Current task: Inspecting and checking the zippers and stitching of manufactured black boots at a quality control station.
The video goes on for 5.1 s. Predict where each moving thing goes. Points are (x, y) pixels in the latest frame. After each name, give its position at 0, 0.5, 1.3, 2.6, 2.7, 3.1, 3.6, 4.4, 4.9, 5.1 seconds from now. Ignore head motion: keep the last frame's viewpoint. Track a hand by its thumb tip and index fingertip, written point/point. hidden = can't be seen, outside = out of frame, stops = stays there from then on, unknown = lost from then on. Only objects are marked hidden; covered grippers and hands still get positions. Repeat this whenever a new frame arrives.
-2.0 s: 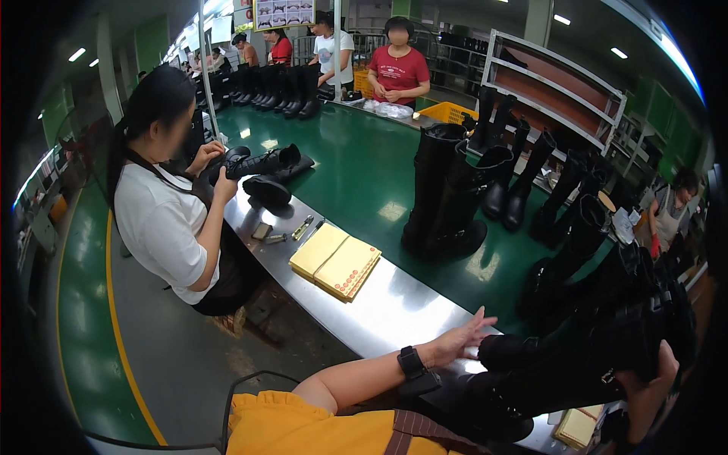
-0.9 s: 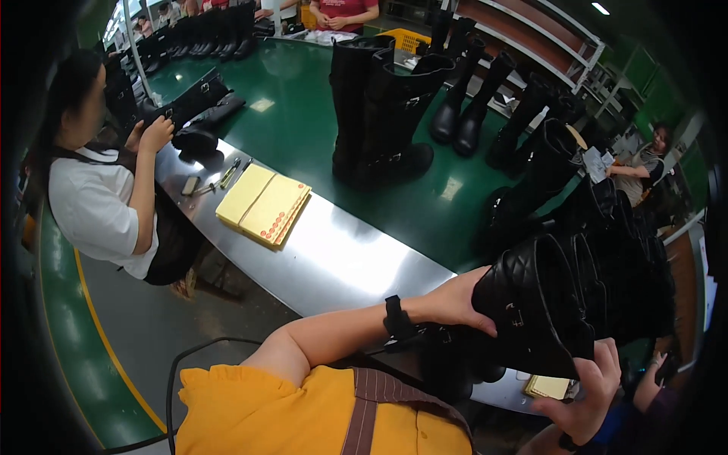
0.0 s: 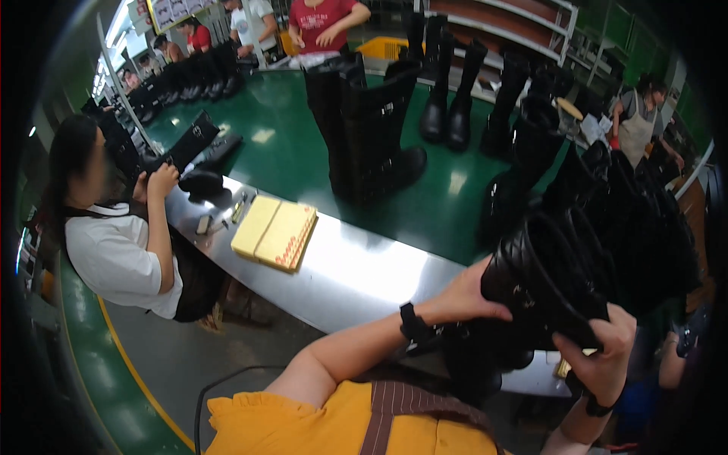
pair of tall black boots: (529, 301) (534, 299) (514, 330) (424, 273) (388, 249) (390, 265) (400, 254) (425, 247) (446, 264) (449, 256)
left hand: (507, 318)/(512, 258) (497, 315)/(500, 271) (448, 259)/(451, 262) (458, 341)/(405, 265) (442, 328)/(396, 261) (407, 302)/(366, 258) (395, 297)/(379, 265) (418, 291)/(391, 250) (423, 307)/(401, 250) (430, 299)/(405, 239)
right hand: (562, 339)/(570, 325) (548, 347)/(573, 331) (547, 362)/(568, 345) (395, 312)/(426, 305) (361, 302)/(388, 293) (448, 341)/(524, 299) (398, 342)/(442, 293) (428, 363)/(431, 335) (491, 377)/(496, 373) (484, 398)/(484, 379)

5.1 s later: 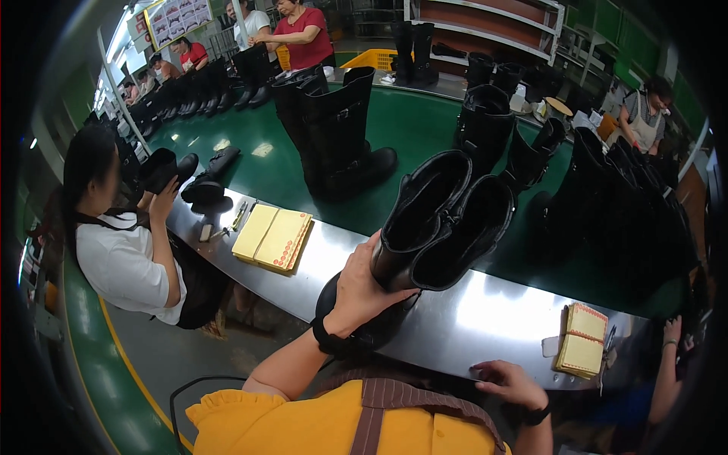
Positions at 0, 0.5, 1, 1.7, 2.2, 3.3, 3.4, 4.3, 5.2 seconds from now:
pair of tall black boots: (421, 245) (374, 283) (378, 155) (420, 103) (403, 97) stops
left hand: (414, 291)/(387, 235) (400, 286)/(391, 253) (380, 173)/(367, 173) (427, 141)/(393, 114) (424, 170)/(413, 154) (419, 143)/(398, 133) (422, 145)/(400, 136) (418, 145)/(399, 133) (421, 151)/(395, 137)
right hand: (477, 388)/(477, 370) (556, 308)/(559, 305) (480, 362)/(483, 359) (478, 375)/(479, 376) (480, 371)/(485, 367) (479, 379)/(483, 374) (479, 384)/(483, 382) (479, 384)/(484, 384) (480, 378)/(485, 374)

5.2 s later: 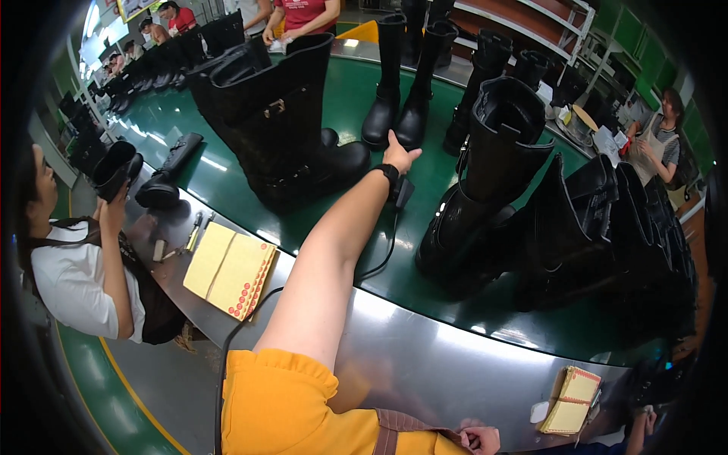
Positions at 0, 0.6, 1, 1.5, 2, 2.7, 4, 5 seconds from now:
quilted black zip boot: (487, 176) (487, 176) (482, 167) (493, 178) (487, 176) (443, 283) (384, 318) (487, 372)
quilted black zip boot: (552, 227) (552, 227) (530, 206) (540, 219) (535, 220) (529, 355) (483, 421) (563, 406)
left hand: (418, 152)/(386, 130) (489, 295)/(479, 236) (499, 247)/(485, 213) (480, 245)/(483, 218) (478, 246)/(482, 219) (440, 358)/(436, 338) (412, 408)/(402, 395) (469, 446)/(479, 402)
right hand: (459, 435)/(465, 431) (462, 430)/(466, 427) (462, 434)/(466, 431) (463, 434)/(466, 432) (462, 435)/(466, 434) (466, 439)/(468, 438) (537, 415)/(542, 400) (499, 416)/(501, 401)

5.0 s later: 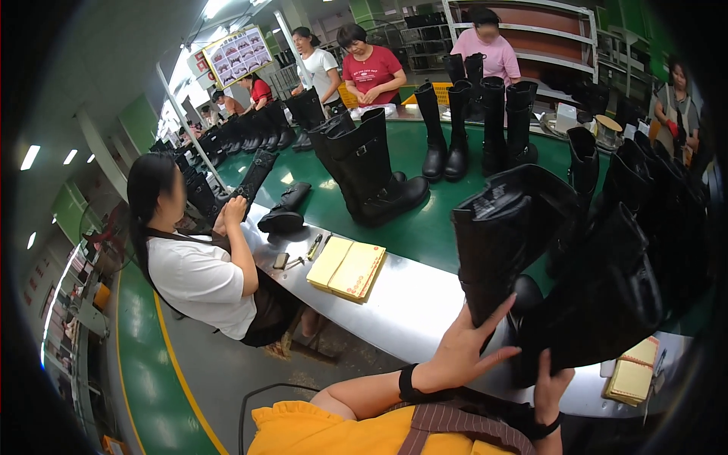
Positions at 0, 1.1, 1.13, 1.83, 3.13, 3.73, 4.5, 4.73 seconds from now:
quilted black zip boot: (500, 250) (488, 302) (499, 291) (453, 340) (472, 271) (483, 276) stops
quilted black zip boot: (586, 307) (618, 352) (618, 352) (618, 352) (618, 352) (618, 352) (639, 355) (624, 359)
left hand: (516, 349)/(511, 294) (497, 298)/(493, 257) (486, 328)/(491, 289) (382, 417)/(368, 420) (471, 357)/(466, 335) (469, 367)/(455, 355) (554, 374)/(558, 348) (555, 345)/(557, 351)
right hand: (547, 351)/(550, 342) (540, 363)/(541, 350) (537, 357)/(540, 340) (516, 297)/(519, 335) (570, 284)/(556, 336) (563, 414)/(580, 410) (627, 374)/(621, 368) (623, 378)/(615, 369)

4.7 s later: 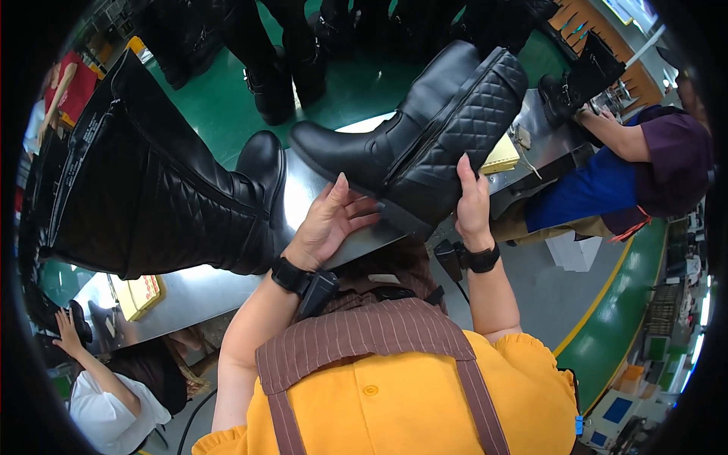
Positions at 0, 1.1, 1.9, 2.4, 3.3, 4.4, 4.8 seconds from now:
quilted black zip boot: (427, 136) (448, 115) (423, 115) (429, 117) (447, 113) (425, 109) (425, 109)
left hand: (340, 175)/(358, 176) (369, 202)/(369, 211) (373, 203)/(372, 210) (373, 203)/(373, 210) (368, 149)/(383, 202) (337, 229)/(330, 200) (319, 221)/(320, 215)
right hand: (465, 155)/(446, 152) (576, 175)/(642, 96) (519, 90)/(470, 65) (513, 83)/(425, 42) (394, 219)/(405, 192) (463, 166)/(466, 150) (492, 135)/(491, 120)

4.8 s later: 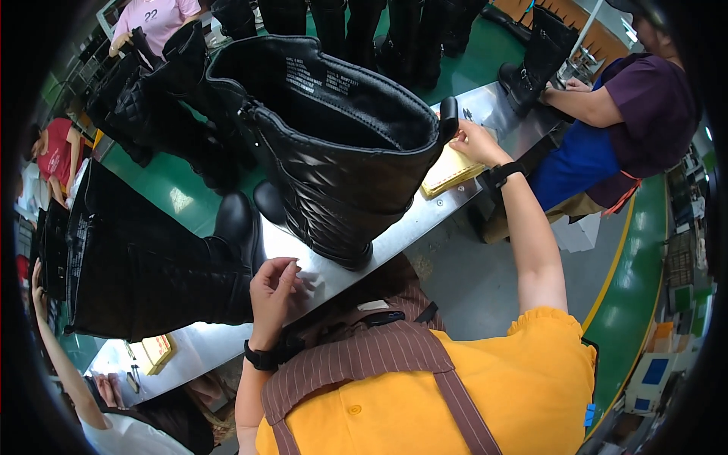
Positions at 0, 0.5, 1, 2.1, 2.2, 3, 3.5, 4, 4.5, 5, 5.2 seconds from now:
quilted black zip boot: (159, 267) (159, 267) (159, 267) (159, 267) (159, 267) (159, 267) (159, 267) (159, 267) (148, 263) (159, 247) (177, 217)
quilted black zip boot: (330, 159) (330, 159) (330, 159) (330, 159) (330, 159) (340, 144) (342, 137) (376, 150) (364, 141) (213, 209) (232, 186)
left hand: (294, 267)/(296, 261) (297, 262)/(301, 259) (296, 265)/(301, 263) (299, 245)/(301, 242) (290, 227)/(287, 216) (297, 112)/(315, 105) (287, 112)/(308, 100) (264, 312)/(226, 334) (153, 302)/(164, 265) (274, 278)/(200, 269) (234, 268)/(200, 262)
right hand: (453, 144)/(449, 129) (450, 141)/(449, 133) (452, 144)/(453, 136) (454, 134)/(456, 130) (459, 124)/(462, 115) (344, 169)/(354, 165) (338, 169)/(347, 147) (364, 270)/(365, 216) (342, 251)/(343, 220) (297, 301)/(258, 250) (301, 303)/(266, 252)

